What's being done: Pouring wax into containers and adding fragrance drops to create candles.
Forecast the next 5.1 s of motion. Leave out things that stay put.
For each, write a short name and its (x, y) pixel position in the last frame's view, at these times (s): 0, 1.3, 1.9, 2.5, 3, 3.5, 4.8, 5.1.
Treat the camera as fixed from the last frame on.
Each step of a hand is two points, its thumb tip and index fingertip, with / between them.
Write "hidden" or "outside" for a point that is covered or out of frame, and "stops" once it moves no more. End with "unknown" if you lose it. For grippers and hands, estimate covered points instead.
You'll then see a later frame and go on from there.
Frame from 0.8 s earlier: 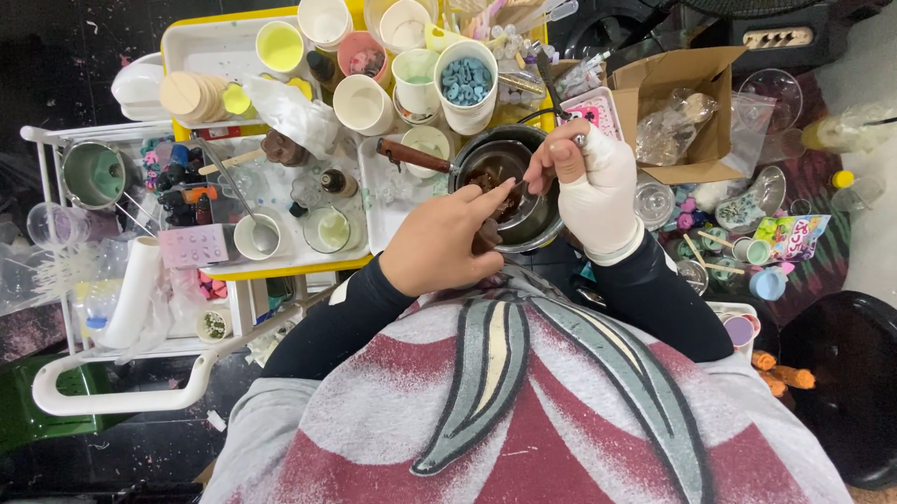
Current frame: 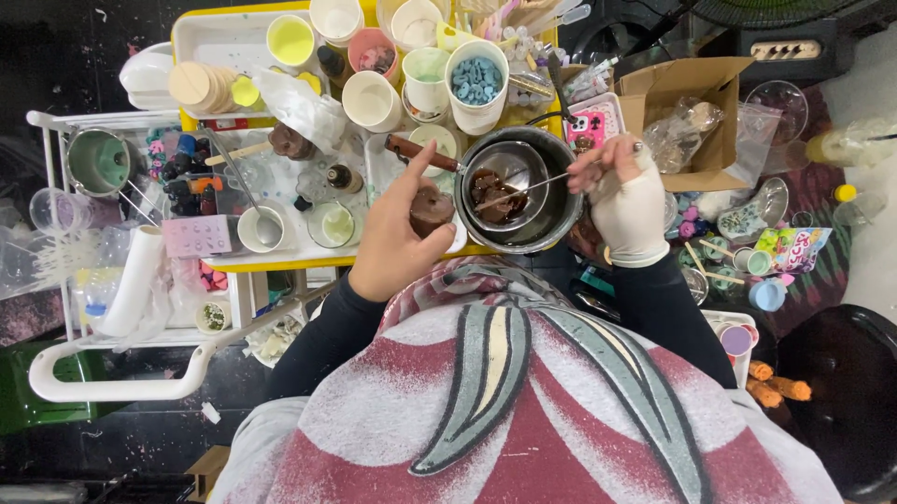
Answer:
long metal spoon: (547, 181) (622, 195) (621, 209) (623, 188) (600, 206) (599, 181) (605, 167) (604, 187)
brown molded wax piece: (432, 207) (501, 197) (500, 197) (500, 197) (494, 198) (497, 198) (501, 187) (506, 183)
left hand: (445, 228)/(430, 141) (490, 198)/(508, 169) (512, 200)/(507, 177) (507, 195)/(504, 177) (505, 198)/(500, 174) (506, 199)/(505, 179) (512, 197)/(514, 166) (523, 187)/(511, 139)
right hand: (631, 140)/(610, 162) (782, 210)/(671, 214) (756, 213)/(668, 222) (773, 187)/(635, 221) (703, 199)/(618, 235) (712, 144)/(630, 207) (724, 126)/(648, 193) (726, 176)/(640, 217)

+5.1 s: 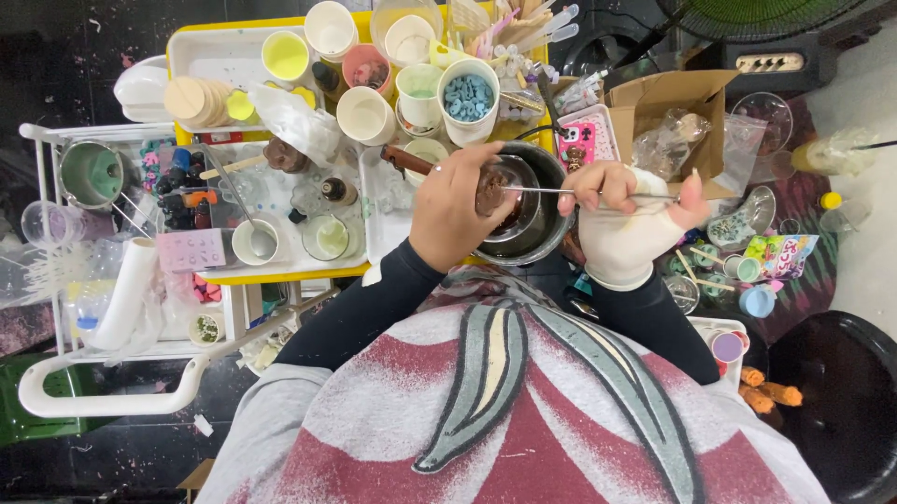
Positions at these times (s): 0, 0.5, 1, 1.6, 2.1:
long metal spoon: (589, 193) (569, 215) (561, 212) (587, 177) (583, 157)
left hand: (510, 193)/(498, 146) (491, 187)/(493, 164) (491, 186)/(493, 172) (499, 179)/(501, 168) (497, 179)/(501, 171)
right hand: (704, 182)/(624, 222) (654, 230)/(604, 242) (639, 217)/(594, 238) (681, 135)/(612, 203) (684, 94)/(616, 179)

